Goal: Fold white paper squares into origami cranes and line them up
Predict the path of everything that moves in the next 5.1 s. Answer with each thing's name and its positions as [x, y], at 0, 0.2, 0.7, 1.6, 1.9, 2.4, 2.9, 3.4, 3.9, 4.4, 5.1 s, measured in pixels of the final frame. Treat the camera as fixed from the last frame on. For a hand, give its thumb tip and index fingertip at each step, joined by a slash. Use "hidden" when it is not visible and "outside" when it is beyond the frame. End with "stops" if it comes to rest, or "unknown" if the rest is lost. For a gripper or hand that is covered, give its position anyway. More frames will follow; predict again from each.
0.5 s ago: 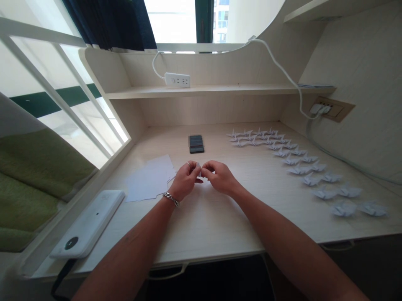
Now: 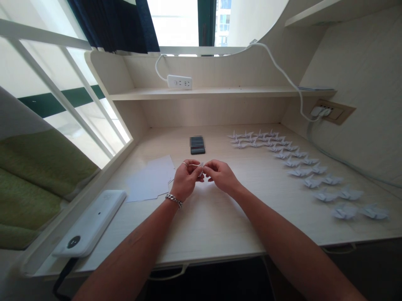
left hand: [205, 167]/[198, 164] [205, 167]/[199, 164] [205, 169]/[197, 165] [205, 169]/[201, 172] [204, 167]/[203, 171] [203, 167]/[200, 170] [204, 170]/[201, 172] [201, 173]/[201, 177] [204, 172]/[201, 180] [205, 167]/[204, 176] [198, 159]/[201, 170]
right hand: [203, 168]/[204, 171] [203, 168]/[204, 171] [205, 165]/[206, 168] [205, 167]/[205, 169] [205, 168]/[205, 170] [204, 169]/[205, 170] [206, 169]/[207, 170] [208, 174]/[207, 179] [205, 173]/[207, 178] [206, 169]/[207, 174] [208, 161]/[208, 168]

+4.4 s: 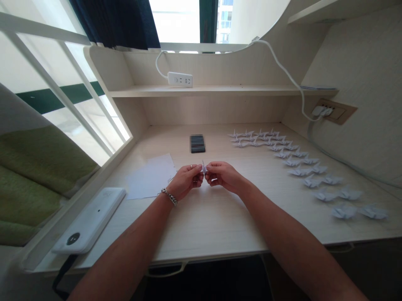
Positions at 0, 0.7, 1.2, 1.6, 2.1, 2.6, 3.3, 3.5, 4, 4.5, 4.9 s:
white origami crane: [203, 170] [204, 160] [205, 161] [206, 164] [210, 159] [204, 162] [207, 162] [210, 161] [238, 153] [256, 148] [258, 147]
left hand: [205, 166]/[204, 175] [199, 157]/[201, 168] [201, 159]/[199, 168] [204, 161]/[201, 172] [188, 155]/[185, 165] [199, 162]/[197, 169] [203, 164]/[202, 171] [203, 164]/[201, 171] [205, 168]/[203, 177] stops
right hand: [206, 168]/[207, 173] [208, 160]/[208, 167] [215, 154]/[217, 165] [208, 159]/[211, 166] [214, 156]/[216, 162] [213, 156]/[217, 164] [209, 165]/[210, 168] [215, 162]/[216, 165] [243, 155]/[242, 157] [260, 149]/[259, 151] [261, 149]/[260, 151]

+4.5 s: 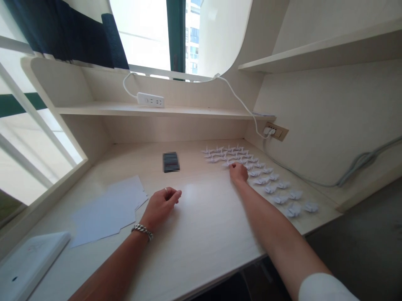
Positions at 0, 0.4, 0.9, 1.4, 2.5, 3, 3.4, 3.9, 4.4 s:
left hand: [182, 192]/[178, 202] [182, 192]/[178, 203] [182, 192]/[178, 203] [182, 192]/[177, 203] [126, 203]/[124, 203] [116, 211]/[99, 216] [114, 209]/[98, 205] [102, 212]/[99, 204] [101, 216]/[101, 205]
right hand: [231, 165]/[230, 167] [232, 165]/[231, 166] [232, 166]/[231, 167] [231, 166]/[231, 168] [188, 188]/[189, 189] [188, 189]/[189, 190] [188, 189]/[188, 190] stops

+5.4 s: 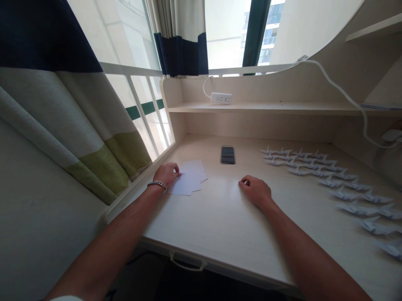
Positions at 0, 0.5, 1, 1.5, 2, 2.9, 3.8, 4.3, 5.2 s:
white paper square: [181, 184] [208, 184] [232, 187] [237, 187] [245, 203] [244, 202] stops
left hand: [180, 174]/[179, 174] [202, 169]/[201, 171] [215, 171]/[214, 174] [220, 178]/[220, 176] [240, 212]/[242, 216] [235, 197]/[231, 199] [233, 197]/[226, 194] [232, 197]/[226, 194] [233, 195]/[227, 198]
right hand: [241, 182]/[241, 184] [234, 176]/[232, 182] [239, 179]/[241, 183] [248, 189]/[251, 183] [254, 222]/[254, 211] [254, 199]/[255, 204] stops

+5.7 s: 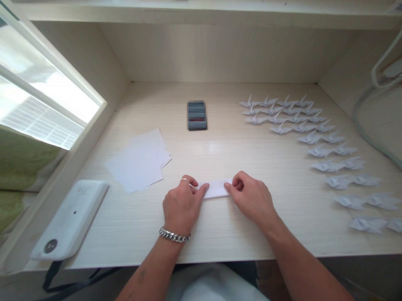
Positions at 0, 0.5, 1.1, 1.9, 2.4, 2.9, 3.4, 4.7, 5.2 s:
white paper square: [216, 189] [216, 189] [216, 188] [213, 190] [214, 190] [209, 200] [213, 200] [227, 185] [211, 161]
left hand: [204, 185]/[195, 188] [205, 185]/[202, 187] [209, 187]/[204, 184] [197, 199]/[199, 191] [215, 218]/[217, 199] [210, 224]/[214, 203] [206, 229]/[213, 208] [212, 184]/[221, 179] [206, 154]/[201, 146]
right hand: [229, 184]/[234, 188] [229, 185]/[233, 186] [227, 188]/[222, 184] [209, 212]/[204, 194] [225, 215]/[222, 194] [208, 222]/[210, 197] [209, 225]/[209, 200] [244, 186]/[240, 172] [220, 155]/[211, 155]

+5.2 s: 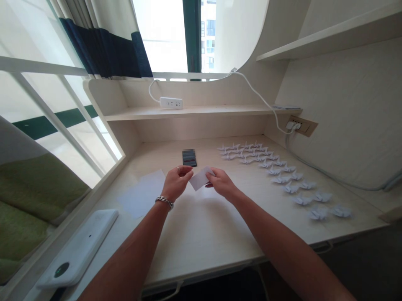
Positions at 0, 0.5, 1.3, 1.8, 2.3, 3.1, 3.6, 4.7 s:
white paper square: [201, 179] [203, 183] [200, 193] [207, 192] [196, 188] [193, 192] [193, 195] [189, 200]
left hand: [197, 173]/[194, 171] [199, 180]/[199, 182] [195, 187]/[197, 191] [190, 185]/[190, 188] [195, 183]/[193, 186] [200, 186]/[198, 185] [200, 189]/[197, 190] [195, 188]/[196, 190]
right hand: [206, 174]/[201, 176] [208, 176]/[209, 177] [206, 187]/[205, 188] [211, 183]/[210, 187] [206, 178]/[206, 179] [203, 188]/[202, 185] stops

